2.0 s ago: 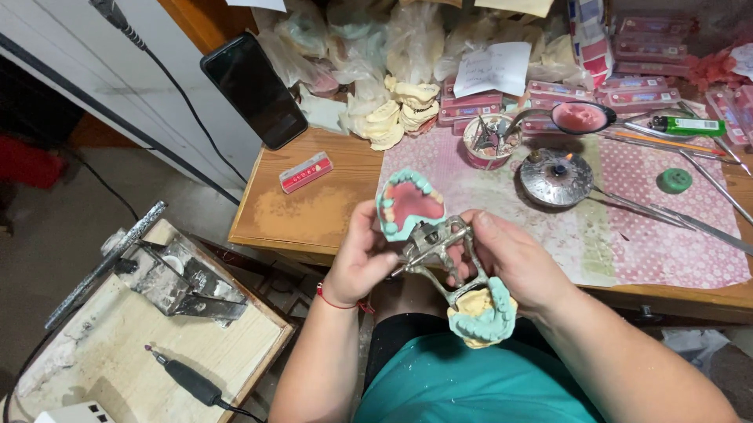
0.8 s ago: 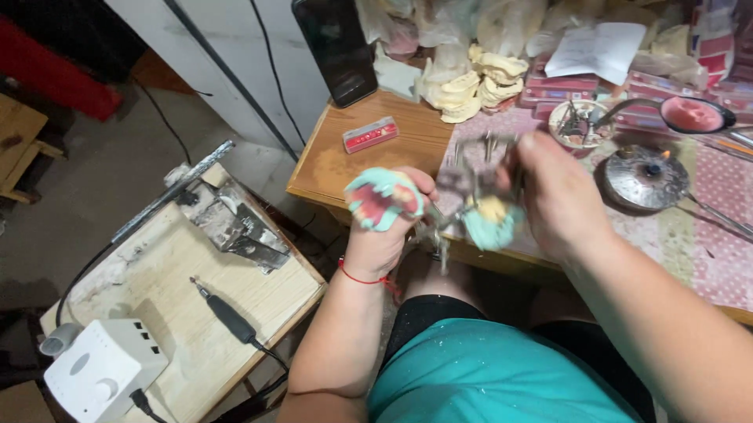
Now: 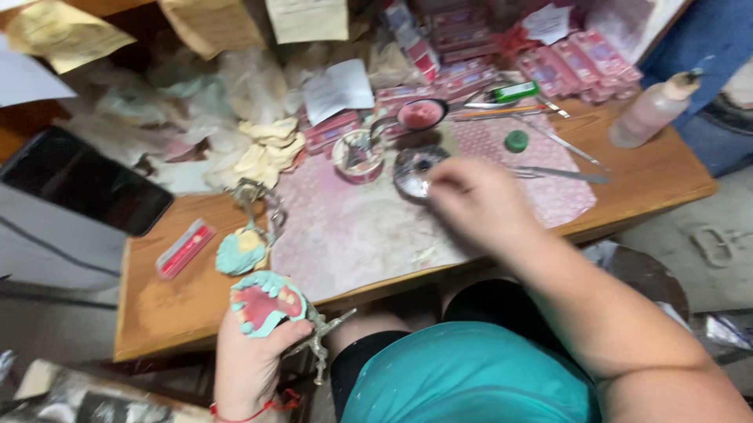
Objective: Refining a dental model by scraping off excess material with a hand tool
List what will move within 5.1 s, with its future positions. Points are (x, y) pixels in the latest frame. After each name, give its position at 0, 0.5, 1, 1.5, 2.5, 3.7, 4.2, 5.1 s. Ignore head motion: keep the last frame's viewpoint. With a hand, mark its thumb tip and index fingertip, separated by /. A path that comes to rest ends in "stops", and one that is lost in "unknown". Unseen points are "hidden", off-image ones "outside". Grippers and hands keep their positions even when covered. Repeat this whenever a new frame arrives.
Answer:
teal dental model with pink wax palate on a metal articulator arm: (267, 305) (360, 237) (366, 231) (360, 245) (349, 245) (335, 230) (305, 217) (353, 229)
long double-ended metal wax carver: (565, 143) (566, 140) (541, 186) (453, 239) (431, 254) (602, 230) (567, 232) (501, 235)
left hand: (315, 322)/(289, 312) (388, 266)/(355, 219) (399, 270)/(363, 220) (394, 288)/(355, 222) (384, 281)/(344, 224) (368, 253)/(329, 216) (343, 231)/(296, 199) (375, 240)/(347, 198)
right hand: (431, 192)/(425, 185) (595, 159)/(600, 151) (490, 206)/(495, 200) (410, 253)/(431, 245) (396, 260)/(414, 257) (553, 206)/(579, 213) unknown

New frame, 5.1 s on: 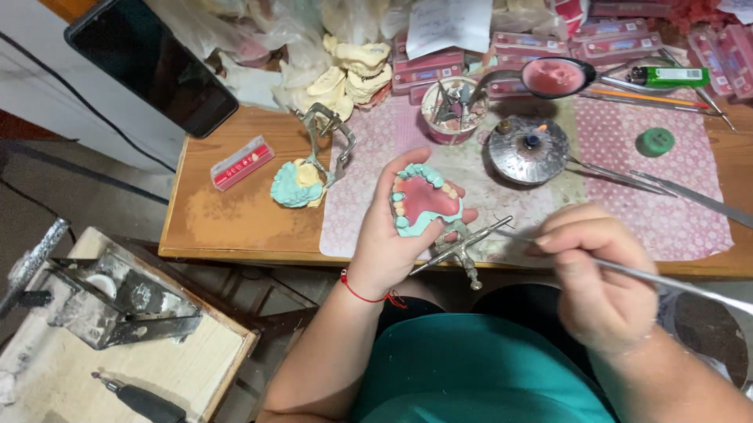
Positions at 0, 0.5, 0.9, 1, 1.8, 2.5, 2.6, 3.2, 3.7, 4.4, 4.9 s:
long double-ended metal wax carver: (629, 271) (529, 282) (520, 287) (516, 286) (497, 289) (493, 286) (492, 286) (491, 287) (495, 289) (497, 290) (515, 277)
left hand: (447, 220)/(430, 163) (453, 225)/(429, 186) (451, 231)/(433, 188) (448, 234)/(434, 187) (450, 235)/(434, 191) (448, 231)/(432, 193) (447, 232)/(432, 193) (447, 233)/(432, 196) (448, 232)/(432, 194) (449, 233)/(434, 197) (447, 225)/(428, 179)
right hand: (572, 258)/(549, 246) (482, 272)/(503, 265) (474, 276)/(497, 272) (472, 278)/(487, 275) (465, 279)/(466, 253) (464, 277)/(462, 251) (465, 276)/(463, 250) (462, 276)/(462, 249) (457, 276)/(460, 253) (457, 279)/(473, 276) (477, 269)/(493, 267)

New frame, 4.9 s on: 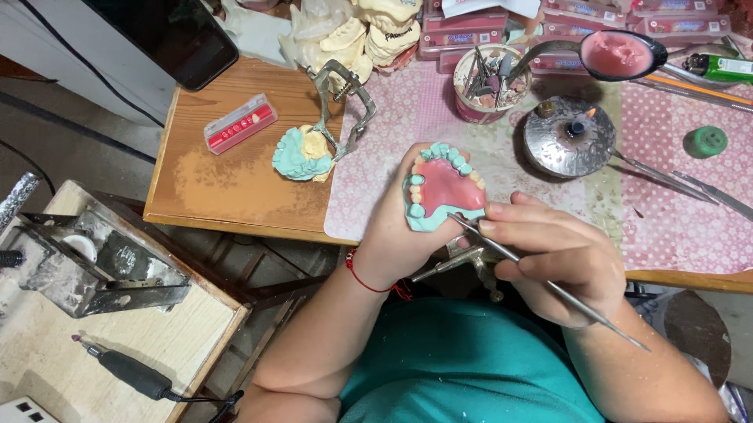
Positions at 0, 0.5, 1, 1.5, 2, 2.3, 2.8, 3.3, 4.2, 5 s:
teal dental model with pink wax palate on a metal articulator arm: (444, 188) (448, 177) (445, 192) (449, 198) (430, 200) (433, 191) (433, 183) (432, 181) (437, 184) (439, 187)
long double-ended metal wax carver: (548, 283) (620, 274) (558, 334) (578, 319) (534, 327) (507, 298) (502, 290) (504, 294) (531, 306) (567, 311)
left hand: (473, 217)/(456, 162) (469, 218)/(450, 143) (488, 224)/(438, 173) (480, 244)/(446, 178) (473, 234)/(454, 171) (472, 223)/(466, 174) (470, 213)/(466, 178) (471, 208)/(464, 173) (477, 212)/(463, 171) (480, 210)/(458, 206)
right hand: (505, 270)/(523, 270) (584, 262)/(606, 246) (506, 308)/(509, 305) (526, 294)/(541, 293) (479, 288)/(477, 283) (473, 273)/(467, 247) (469, 265)/(466, 235) (469, 263)/(481, 258) (485, 267)/(483, 262) (495, 260)/(520, 271)

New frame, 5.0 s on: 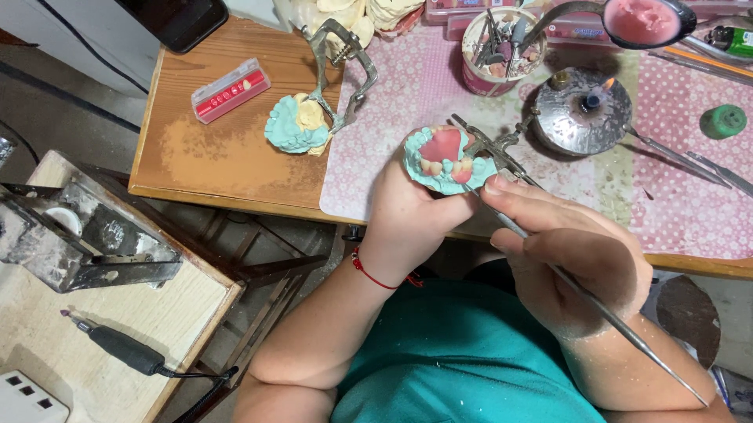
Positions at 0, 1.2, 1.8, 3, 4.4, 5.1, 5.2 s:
teal dental model with pink wax palate on a metal articulator arm: (447, 160) (458, 176) (465, 171) stops
long double-ended metal wax carver: (582, 293) (613, 268) (579, 288) (511, 266) (531, 280) (539, 287) (540, 288)
left hand: (490, 185)/(468, 181) (488, 215)/(452, 156) (486, 203)/(448, 154) (484, 199)/(443, 146) (487, 202)/(445, 149) stops
right hand: (505, 238)/(533, 250) (553, 235)/(590, 233) (527, 254)/(555, 269) (486, 236)/(499, 242) (494, 245)/(521, 254) (500, 247)/(521, 250) (500, 246)/(519, 251)

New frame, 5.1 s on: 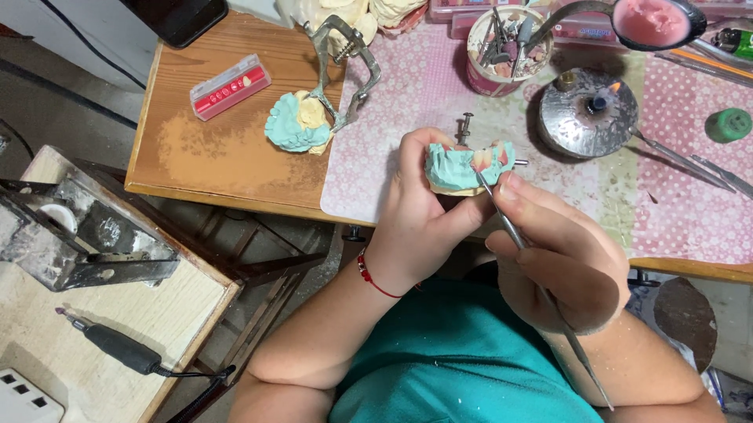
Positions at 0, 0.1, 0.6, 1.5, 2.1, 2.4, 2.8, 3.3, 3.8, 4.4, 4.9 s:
teal dental model with pink wax palate on a metal articulator arm: (468, 167) (468, 167) (468, 173) (485, 147) (483, 142) (482, 142) (480, 143) (451, 182) (479, 172) (471, 163) (472, 163)
long double-ended metal wax carver: (542, 288) (543, 288) (573, 307) (555, 277) (567, 269) (569, 266) (574, 269) (568, 233) (590, 219) (564, 208) (571, 211)
left hand: (493, 198)/(448, 148) (494, 197)/(448, 147) (500, 197)/(449, 156) (477, 186)/(436, 141) (474, 181)/(436, 140) (475, 179)/(437, 142) (469, 176)/(432, 140) (436, 205)/(415, 142) (465, 211)/(443, 110) (471, 199)/(455, 110) (479, 200)/(456, 110)
right hand: (503, 246)/(524, 250) (503, 246)/(522, 251) (526, 287)/(562, 284) (509, 236)/(536, 250) (517, 228)/(540, 245) (519, 225)/(538, 243) (531, 237)/(562, 245) (499, 234)/(549, 218) (506, 219)/(574, 212) (492, 197)/(550, 198) (501, 201)/(559, 202)

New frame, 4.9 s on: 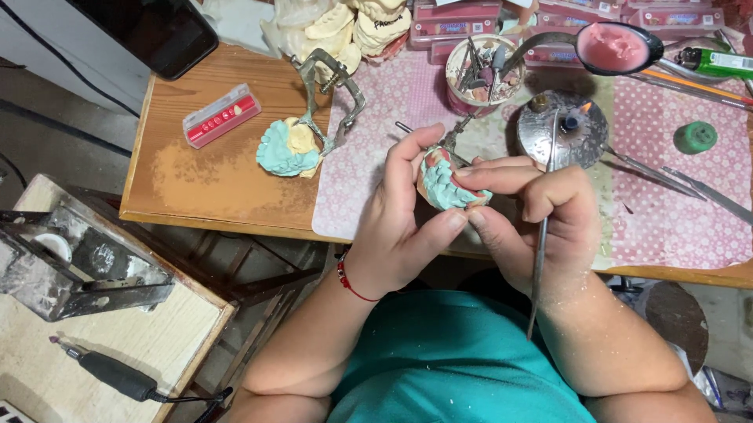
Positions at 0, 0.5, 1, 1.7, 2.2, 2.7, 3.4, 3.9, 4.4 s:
teal dental model with pink wax palate on a metal articulator arm: (449, 181) (452, 181) (442, 189) (451, 191) (451, 187) (451, 187) (452, 188) (424, 185) (421, 182)
left hand: (457, 217)/(434, 131) (463, 218)/(435, 138) (427, 203)/(421, 138) (457, 227)/(423, 151) (467, 220)/(419, 168) (465, 220)/(417, 169) (467, 222)/(418, 171) (418, 216)/(399, 162) (461, 230)/(420, 148)
right hand: (479, 215)/(532, 216) (485, 215)/(536, 215) (486, 217)/(545, 209) (486, 222)/(538, 248) (487, 219)/(535, 233) (492, 217)/(537, 231) (491, 218)/(538, 228) (464, 229)/(520, 226) (476, 221)/(515, 242)

